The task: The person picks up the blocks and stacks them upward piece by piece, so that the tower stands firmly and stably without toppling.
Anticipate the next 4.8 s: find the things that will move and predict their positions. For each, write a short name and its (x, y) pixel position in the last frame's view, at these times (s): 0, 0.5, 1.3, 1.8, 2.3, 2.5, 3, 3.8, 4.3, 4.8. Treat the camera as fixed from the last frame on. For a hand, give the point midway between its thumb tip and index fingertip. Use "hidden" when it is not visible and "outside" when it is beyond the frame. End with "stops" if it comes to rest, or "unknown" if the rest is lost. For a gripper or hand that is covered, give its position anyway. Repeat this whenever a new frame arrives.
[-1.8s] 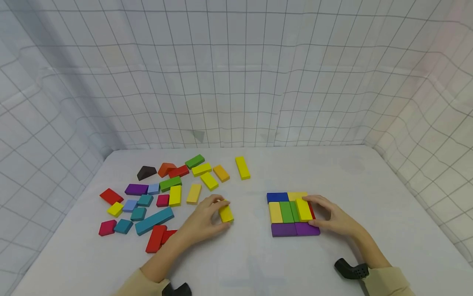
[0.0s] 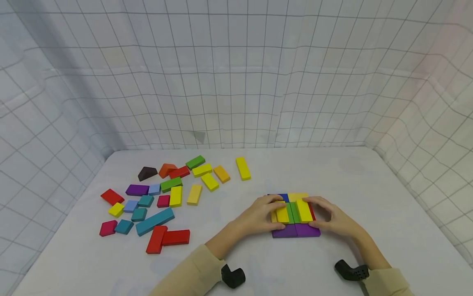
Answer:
long yellow block: (243, 169) (243, 169) (253, 179) (266, 181) (293, 201) stops
left hand: (278, 214) (243, 176) (242, 182) (253, 184) (279, 203) (279, 203) (276, 204) (271, 203) (199, 205) (142, 225)

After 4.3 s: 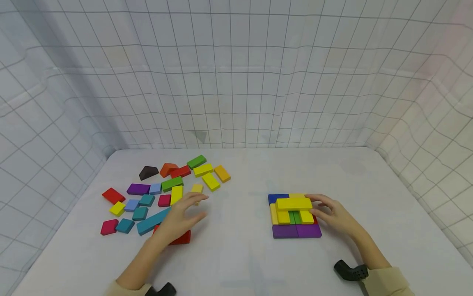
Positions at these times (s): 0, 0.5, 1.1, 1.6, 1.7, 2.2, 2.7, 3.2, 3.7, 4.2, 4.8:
long teal block: (154, 220) (157, 219) (161, 213) (229, 207) (243, 209) (288, 216) (297, 216) stops
left hand: (200, 205) (143, 224) (145, 219) (210, 213) (224, 213) (268, 218) (279, 219) (279, 218) (277, 211) stops

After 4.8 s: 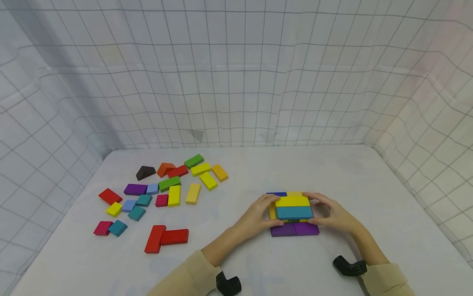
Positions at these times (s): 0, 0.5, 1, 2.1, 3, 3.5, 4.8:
red rectangular block: (174, 237) (174, 237) (174, 237) (191, 227) (285, 204) (288, 206) (288, 205)
left hand: (274, 210) (223, 211) (178, 236) (191, 228) (279, 204) (283, 208) (224, 214)

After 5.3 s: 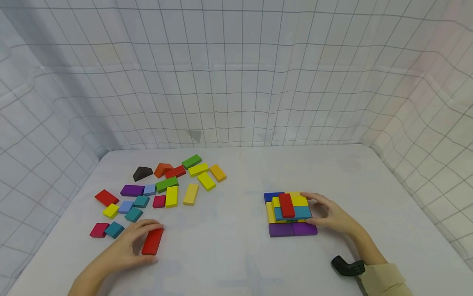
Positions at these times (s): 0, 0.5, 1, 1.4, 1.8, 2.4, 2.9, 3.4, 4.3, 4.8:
red rectangular block: (152, 241) (180, 229) (251, 201) (292, 199) (299, 202) (298, 205) stops
left hand: (156, 239) (179, 228) (248, 202) (289, 199) (296, 203) (292, 206) (281, 205) (281, 206) (223, 176) (212, 176)

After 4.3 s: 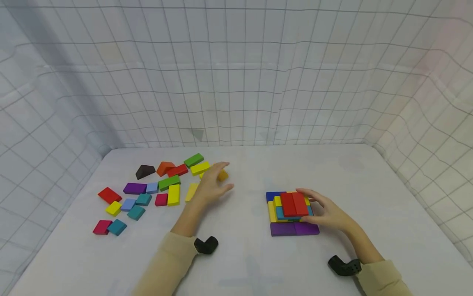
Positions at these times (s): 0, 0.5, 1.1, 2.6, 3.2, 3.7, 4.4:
orange rectangular block: (222, 175) (222, 174) (225, 181) (294, 194) stops
left hand: (225, 174) (214, 175) (217, 181) (281, 194) (281, 195) (229, 183) (195, 195)

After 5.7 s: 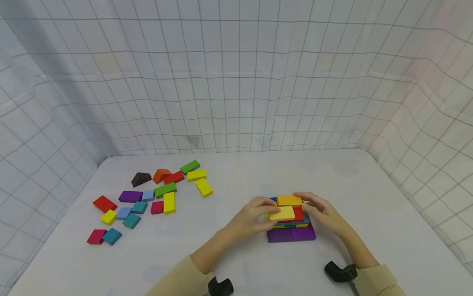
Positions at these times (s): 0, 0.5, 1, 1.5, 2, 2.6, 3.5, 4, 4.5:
pale yellow block: (282, 214) (291, 212) stops
yellow rectangular block: (204, 187) (204, 187) (204, 187) (204, 187) (204, 187) (205, 189) (247, 186) (286, 196) (289, 197)
left hand: (270, 218) (279, 218) (279, 212) (278, 210) (267, 202) (198, 187) (237, 188) (275, 197) (279, 198)

